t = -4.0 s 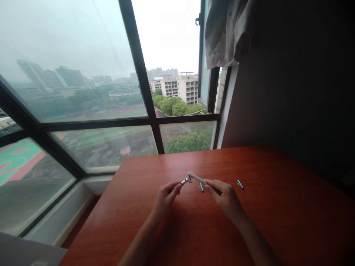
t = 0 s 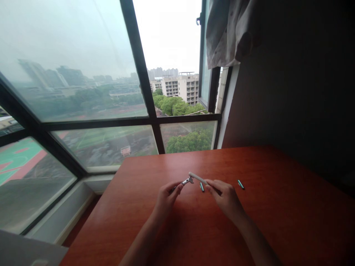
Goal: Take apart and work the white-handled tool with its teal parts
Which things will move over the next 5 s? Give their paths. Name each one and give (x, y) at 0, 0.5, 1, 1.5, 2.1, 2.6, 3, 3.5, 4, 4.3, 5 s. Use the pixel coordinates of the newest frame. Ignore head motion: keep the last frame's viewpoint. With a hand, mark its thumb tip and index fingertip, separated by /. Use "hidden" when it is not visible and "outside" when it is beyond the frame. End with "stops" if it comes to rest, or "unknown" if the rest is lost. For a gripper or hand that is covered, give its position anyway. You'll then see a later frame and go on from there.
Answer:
silver and black razor handle: (184, 183) (183, 182) (181, 180) (182, 182) (181, 181) stops
left hand: (183, 186)/(186, 184) (182, 185)/(184, 183) (180, 184)/(183, 183) (181, 185)/(184, 185) (181, 185)/(183, 183) (179, 184)/(182, 185) stops

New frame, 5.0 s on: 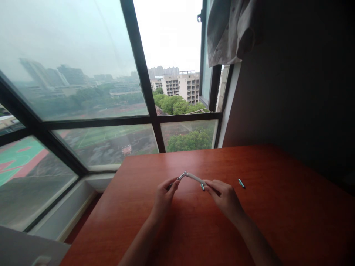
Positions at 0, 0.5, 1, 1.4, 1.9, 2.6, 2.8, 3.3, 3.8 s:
left hand: (179, 182)/(181, 179) (180, 182)/(181, 179) (180, 182)/(181, 179) (180, 181)/(182, 181) (182, 183)/(184, 185) (182, 184)/(185, 187) (179, 181)/(181, 186) (182, 184)/(184, 182) (178, 181)/(179, 177)
right hand: (206, 187)/(202, 184) (207, 187)/(202, 184) (207, 187)/(202, 185) (206, 187)/(201, 184) (208, 186)/(203, 183) (208, 185)/(202, 184) (206, 187)/(201, 185) (205, 185)/(200, 184) (204, 187)/(199, 192)

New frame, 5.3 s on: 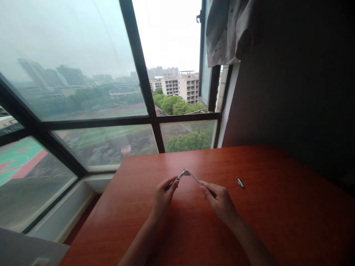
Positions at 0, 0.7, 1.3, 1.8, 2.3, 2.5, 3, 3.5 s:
right hand: (203, 187)/(197, 187) (203, 188)/(197, 185) (202, 187)/(198, 192) (202, 188)/(197, 192) (202, 189)/(200, 198) (201, 189)/(201, 198) (203, 187)/(196, 188) (202, 187)/(196, 191)

